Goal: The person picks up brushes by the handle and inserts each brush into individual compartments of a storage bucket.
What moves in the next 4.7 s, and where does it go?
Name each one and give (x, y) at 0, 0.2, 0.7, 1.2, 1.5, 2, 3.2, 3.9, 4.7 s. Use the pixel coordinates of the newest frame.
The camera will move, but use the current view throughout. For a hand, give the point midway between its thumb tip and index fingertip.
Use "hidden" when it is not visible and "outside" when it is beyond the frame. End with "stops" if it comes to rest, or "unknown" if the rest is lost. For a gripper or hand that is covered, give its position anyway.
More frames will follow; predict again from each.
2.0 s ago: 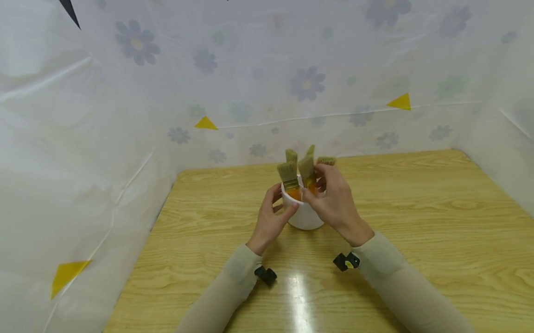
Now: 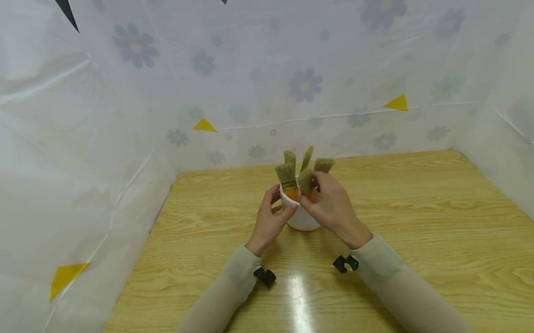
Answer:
right hand: (305, 187) (305, 186) (305, 187) (308, 192) (310, 194) (322, 194) (343, 196) stops

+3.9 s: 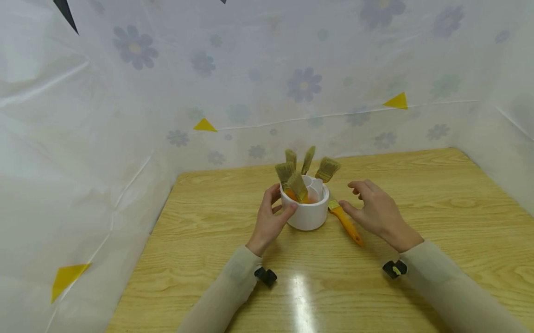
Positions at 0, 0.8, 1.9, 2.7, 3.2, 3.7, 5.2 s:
orange-handled paintbrush: (341, 216) (341, 216) (341, 216) (342, 216) (344, 215) (347, 214) (353, 213)
right hand: (347, 195) (347, 196) (340, 206) (341, 211) (344, 212) stops

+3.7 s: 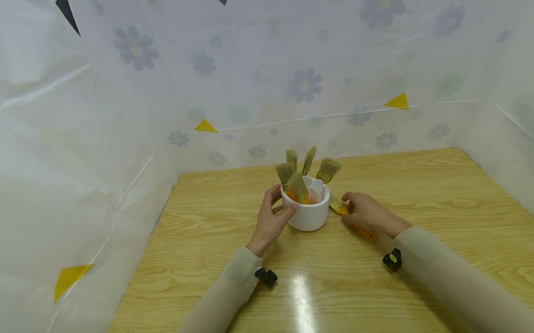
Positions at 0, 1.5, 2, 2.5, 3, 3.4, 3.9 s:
orange-handled paintbrush: (348, 215) (354, 213) (355, 213) (355, 213) (355, 213) (357, 212) (361, 208)

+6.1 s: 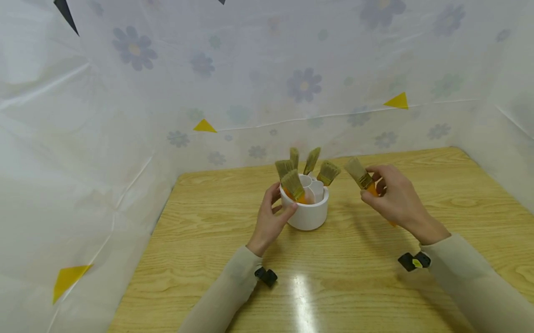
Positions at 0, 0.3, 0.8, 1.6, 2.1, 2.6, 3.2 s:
orange-handled paintbrush: (372, 191) (371, 188) (364, 186) (351, 184) (344, 181) (338, 181) (333, 179)
right hand: (366, 182) (365, 180) (358, 177) (346, 175) (339, 174) (333, 173) (330, 172)

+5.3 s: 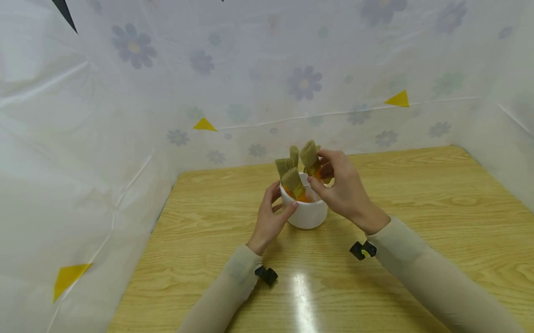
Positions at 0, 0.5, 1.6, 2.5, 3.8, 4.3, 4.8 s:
orange-handled paintbrush: (316, 174) (313, 180) (315, 184) (318, 187) stops
right hand: (315, 167) (312, 172) (315, 176) (319, 182) (321, 182) (322, 186) (326, 188)

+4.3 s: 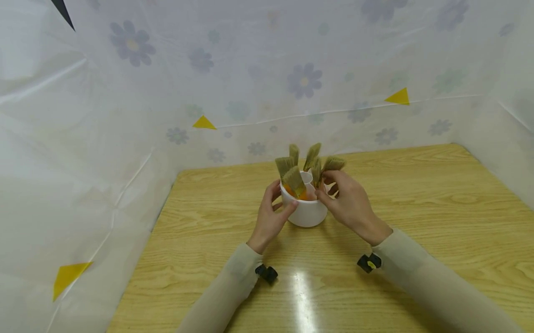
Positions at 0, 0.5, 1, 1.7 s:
right hand: (322, 184) (326, 187) (332, 190) (343, 193)

